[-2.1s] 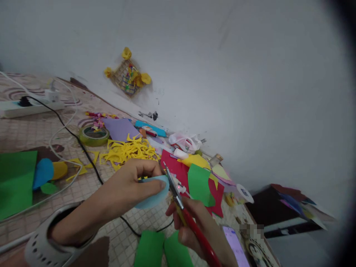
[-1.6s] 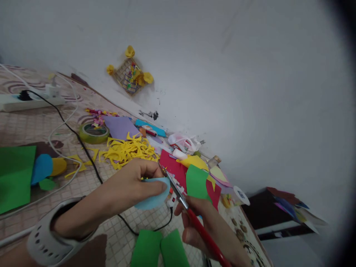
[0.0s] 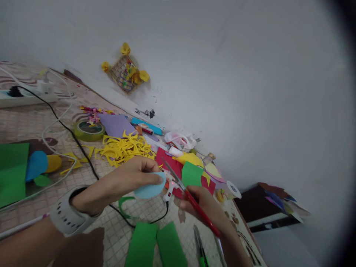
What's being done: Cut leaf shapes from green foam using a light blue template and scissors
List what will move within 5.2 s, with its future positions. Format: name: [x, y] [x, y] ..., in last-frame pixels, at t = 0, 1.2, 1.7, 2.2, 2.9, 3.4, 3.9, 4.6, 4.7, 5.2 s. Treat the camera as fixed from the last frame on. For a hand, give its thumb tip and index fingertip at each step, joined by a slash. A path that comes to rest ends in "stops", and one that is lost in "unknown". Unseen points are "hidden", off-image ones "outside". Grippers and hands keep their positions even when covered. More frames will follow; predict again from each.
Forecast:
red and yellow scissors: [186, 193] [140, 205] stops
light blue leaf template: [151, 186] [120, 198] [127, 196] [133, 192] [86, 235] [136, 158] [137, 195] [145, 197] stops
green foam leaf cutout: hidden [115, 190] [105, 203] [86, 188] [74, 192] [73, 188] [72, 208] [46, 215] [48, 210] [66, 234]
thin green foam offcut: [123, 205] [118, 214] [118, 214] [118, 214] [133, 166] [137, 152] [138, 157] stops
left hand: [166, 181]/[153, 185] [138, 189]/[120, 195] [121, 191]/[115, 198] [89, 182]/[92, 182] [92, 182]/[95, 174] [90, 178]/[94, 169] [92, 191]/[100, 188] [78, 203]/[79, 200] [76, 197]/[80, 193] [79, 215]/[93, 200]
right hand: [171, 202]/[188, 206] [133, 191]/[135, 187] [133, 193]/[134, 196] [140, 195]/[140, 193] [88, 217]/[88, 215] [141, 152]/[143, 148] [146, 189]/[147, 191] [155, 191]/[155, 189] stops

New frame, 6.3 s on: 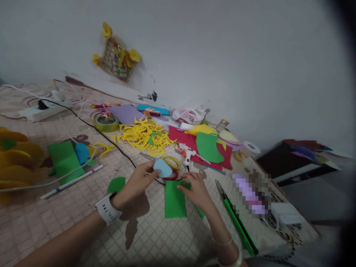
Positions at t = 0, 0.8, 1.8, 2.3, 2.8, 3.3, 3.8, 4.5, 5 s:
light blue leaf template: [162, 168] [141, 191] stops
folded green foam rectangle: [175, 199] [168, 177] [173, 132] [185, 138] [187, 141] [190, 143] stops
left hand: [164, 175]/[164, 171] [172, 179]/[169, 180] [175, 131]/[176, 135] [187, 137]/[186, 143] [187, 131]/[188, 137] [188, 132]/[188, 141] [186, 135]/[187, 144] [191, 134]/[196, 134] [189, 134]/[194, 136]
right hand: [179, 185]/[179, 179] [180, 168]/[179, 169] [182, 134]/[185, 138] [189, 134]/[195, 142] [193, 136]/[198, 138] [194, 139]/[199, 136] [194, 139]/[198, 138] stops

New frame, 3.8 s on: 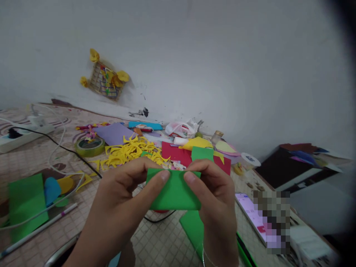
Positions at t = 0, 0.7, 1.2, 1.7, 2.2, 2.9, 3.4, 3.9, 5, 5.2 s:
folded green foam rectangle: [174, 190] [174, 190] [174, 190] [168, 196] [165, 167] [176, 165] [181, 161] [184, 159] [167, 167] [165, 168]
left hand: [170, 172]/[171, 186] [174, 172]/[180, 173] [172, 173]/[178, 175] [173, 177]/[175, 189] [175, 167]/[171, 159] [174, 163]/[172, 164] [176, 169]/[172, 178] [176, 172]/[171, 185] [155, 153]/[149, 156] [153, 156]/[149, 158]
right hand: [181, 174]/[185, 175] [182, 173]/[186, 177] [182, 174]/[185, 177] [172, 181]/[175, 185] [176, 165]/[178, 168] [186, 158]/[186, 167] [191, 156]/[192, 163] [194, 155]/[194, 162] [177, 160]/[178, 166] [175, 164]/[177, 170]

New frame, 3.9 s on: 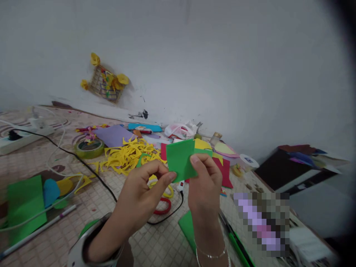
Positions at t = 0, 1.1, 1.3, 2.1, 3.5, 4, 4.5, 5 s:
green foam leaf cutout: [89, 226] hidden hidden [87, 258] [169, 157] stops
folded green foam rectangle: [181, 160] [165, 168] [163, 169] [25, 227] [168, 154] stops
left hand: [174, 173]/[169, 186] [154, 154]/[148, 158] [151, 157]/[147, 159] [24, 223]/[16, 237] [165, 161]/[168, 155] [164, 160]/[168, 158] [165, 161]/[169, 155] [157, 153]/[166, 157]
right hand: [192, 156]/[192, 163] [175, 161]/[176, 167] [173, 165]/[174, 171] [95, 248]/[93, 239] [175, 158]/[177, 163] [173, 161]/[176, 160] stops

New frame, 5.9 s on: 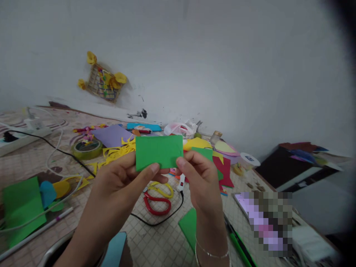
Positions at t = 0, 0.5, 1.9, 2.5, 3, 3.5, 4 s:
green foam leaf cutout: [159, 156] [159, 156] [153, 179] [145, 164] [143, 163] [145, 163] [152, 173]
folded green foam rectangle: [159, 153] [159, 153] [153, 179] [145, 162] [143, 161] [145, 162] [152, 173]
left hand: [167, 164]/[167, 161] [166, 163]/[166, 162] [161, 175]/[153, 183] [159, 164]/[157, 161] [157, 160]/[156, 159] [158, 161]/[157, 159] [167, 172]/[162, 178]
right hand: [175, 159]/[180, 172] [173, 160]/[179, 170] [166, 176]/[177, 184] [154, 178]/[162, 183] [148, 181]/[157, 189] [148, 183]/[158, 189] [166, 166]/[173, 174]

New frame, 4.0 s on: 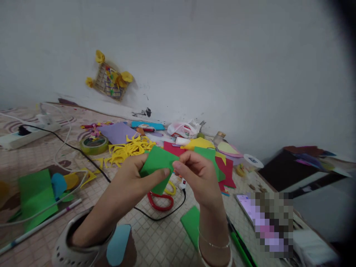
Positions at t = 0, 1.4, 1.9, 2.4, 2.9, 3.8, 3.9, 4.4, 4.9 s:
red and yellow scissors: [160, 198] [161, 191] [163, 178] [173, 174] [171, 180] [171, 181] [171, 181] [166, 181] [167, 181]
green foam leaf cutout: [159, 169] [124, 158] [115, 154] [131, 161] [132, 163] [142, 168] [134, 164] [138, 164] [138, 164]
folded green foam rectangle: [159, 169] [124, 157] [115, 153] [132, 160] [132, 163] [142, 167] [134, 163] [138, 164] [138, 163]
left hand: [173, 169]/[168, 174] [146, 154]/[139, 162] [139, 155]/[133, 170] [149, 159]/[144, 162] [148, 160]/[143, 170] [160, 166]/[156, 167] [152, 161]/[148, 162] [155, 167]/[152, 172] [155, 164]/[151, 175]
right hand: [172, 163]/[178, 171] [158, 191]/[163, 185] [149, 204]/[147, 172] [170, 218]/[159, 171] [179, 223]/[157, 177] unknown

